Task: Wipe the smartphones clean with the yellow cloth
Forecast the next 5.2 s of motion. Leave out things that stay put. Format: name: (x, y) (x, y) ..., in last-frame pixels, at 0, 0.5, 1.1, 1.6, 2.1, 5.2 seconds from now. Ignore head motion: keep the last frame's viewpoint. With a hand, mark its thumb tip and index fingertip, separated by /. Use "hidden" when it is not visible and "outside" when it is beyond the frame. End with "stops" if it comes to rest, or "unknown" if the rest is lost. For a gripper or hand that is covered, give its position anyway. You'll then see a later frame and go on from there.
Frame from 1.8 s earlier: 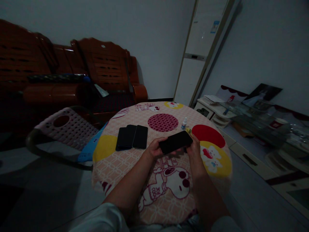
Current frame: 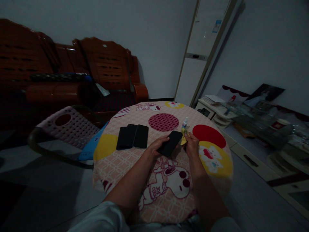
dark smartphone with white sticker on back: (170, 144) (170, 144) (171, 144) (170, 143) (166, 140) (161, 134)
yellow cloth: (184, 139) (184, 138) (184, 138) (183, 138) (174, 138) (159, 143)
left hand: (171, 139)/(175, 136) (170, 139)/(174, 134) (170, 140)/(175, 134) (170, 139)/(174, 133) (166, 137)/(169, 133) (159, 134)/(160, 133)
right hand: (185, 134)/(184, 131) (185, 134)/(184, 131) (185, 134)/(184, 130) (185, 134)/(184, 131) (175, 137)/(174, 134) (163, 146)/(158, 140)

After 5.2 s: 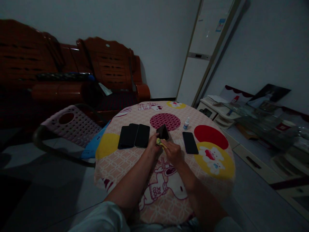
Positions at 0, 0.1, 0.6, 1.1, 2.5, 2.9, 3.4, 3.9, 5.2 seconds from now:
dark smartphone with white sticker on back: (162, 134) (163, 134) (163, 134) (162, 134) (168, 135) (168, 136) (165, 137) (163, 134) hidden
yellow cloth: (160, 143) (163, 142) (163, 141) (166, 140) (176, 136) (176, 136) (173, 140) (171, 139) (179, 138)
left hand: (160, 134)/(161, 133) (160, 134)/(161, 133) (160, 134)/(162, 132) (160, 134)/(162, 131) (164, 132)/(165, 125) (164, 131)/(166, 126) (159, 129)/(164, 128) (166, 131)/(165, 126) unknown
right hand: (164, 146)/(159, 140) (166, 145)/(161, 139) (166, 144)/(161, 139) (169, 143)/(164, 137) (178, 136)/(176, 133) (177, 136)/(176, 133) (174, 138)/(173, 135) (173, 138)/(171, 135) (181, 135)/(179, 133)

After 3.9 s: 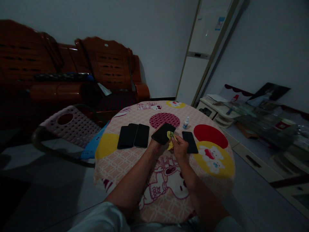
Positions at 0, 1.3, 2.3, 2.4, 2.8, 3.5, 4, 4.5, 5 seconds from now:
dark smartphone with white sticker on back: (163, 134) hidden (166, 140) (166, 141) (167, 145) (165, 147) (167, 148) (166, 149) (166, 151)
yellow cloth: (170, 139) (179, 137) (171, 138) (172, 138) (177, 136) (174, 138) (177, 138) (172, 137) (174, 138)
right hand: (172, 138)/(171, 134) (180, 134)/(179, 133) (173, 138)/(171, 135) (174, 138)/(172, 135) (179, 136)/(177, 132) (175, 138)/(173, 136) (178, 136)/(176, 134) (174, 139)/(171, 136) (175, 138)/(172, 134)

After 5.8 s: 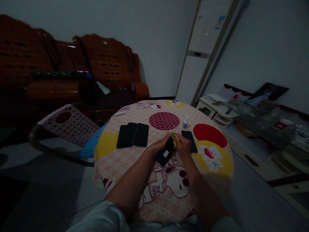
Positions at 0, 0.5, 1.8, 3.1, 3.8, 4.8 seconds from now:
left hand: (169, 132)/(176, 148) (167, 131)/(175, 147) (162, 128)/(174, 141) (164, 129)/(173, 144) (169, 132)/(173, 145) (169, 132)/(175, 146)

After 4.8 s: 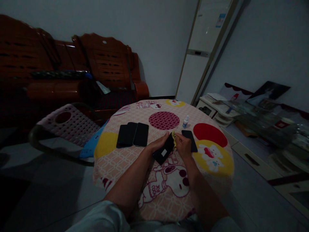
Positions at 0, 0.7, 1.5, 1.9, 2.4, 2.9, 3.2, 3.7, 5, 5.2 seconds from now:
dark smartphone with white sticker on back: (164, 149) (164, 149) (164, 144) (164, 144) (165, 145) (165, 147) (165, 147) (165, 147) (161, 140) (159, 138)
yellow cloth: (174, 139) (173, 138) (169, 141) (169, 141) (169, 141) (172, 139) (171, 140) (170, 141) stops
left hand: (169, 131)/(175, 145) (169, 132)/(174, 146) (163, 128)/(171, 140) (164, 128)/(172, 140) (163, 128)/(173, 139) (165, 129)/(175, 141) (165, 130)/(174, 141) (165, 129)/(172, 141) (154, 125)/(165, 133) (151, 125)/(163, 131)
right hand: (177, 137)/(173, 133) (176, 138)/(171, 133) (172, 141)/(167, 138) (171, 141)/(166, 138) (172, 141)/(168, 137) (174, 139)/(169, 134) (173, 139)/(169, 135) (172, 140)/(166, 136) (171, 142)/(165, 139) (170, 143)/(165, 139)

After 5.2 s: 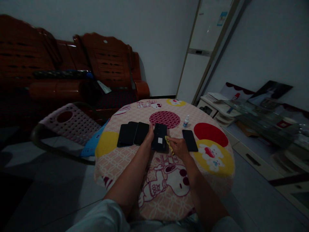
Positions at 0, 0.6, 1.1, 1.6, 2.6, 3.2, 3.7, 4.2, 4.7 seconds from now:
dark smartphone with white sticker on back: (160, 138) (159, 137) (163, 139) (164, 139) (164, 137) (158, 134) (156, 132) (155, 132) (154, 131)
yellow cloth: (168, 142) (166, 148) (165, 145) (165, 144) (163, 147) (160, 148) (160, 145) (166, 142) (164, 142)
left hand: (151, 124)/(164, 130) (150, 124)/(165, 128) (157, 125)/(169, 131) (158, 126)/(171, 133) (158, 126)/(170, 131) (149, 126)/(163, 128) (146, 126)/(159, 125) (144, 125)/(157, 124) (144, 125)/(157, 123)
right hand: (171, 142)/(165, 139) (167, 146)/(161, 143) (167, 145)/(161, 141) (167, 144)/(162, 140) (165, 145)/(159, 141) (162, 148)/(155, 145) (162, 146)/(156, 142) (168, 141)/(163, 137) (166, 143)/(160, 138)

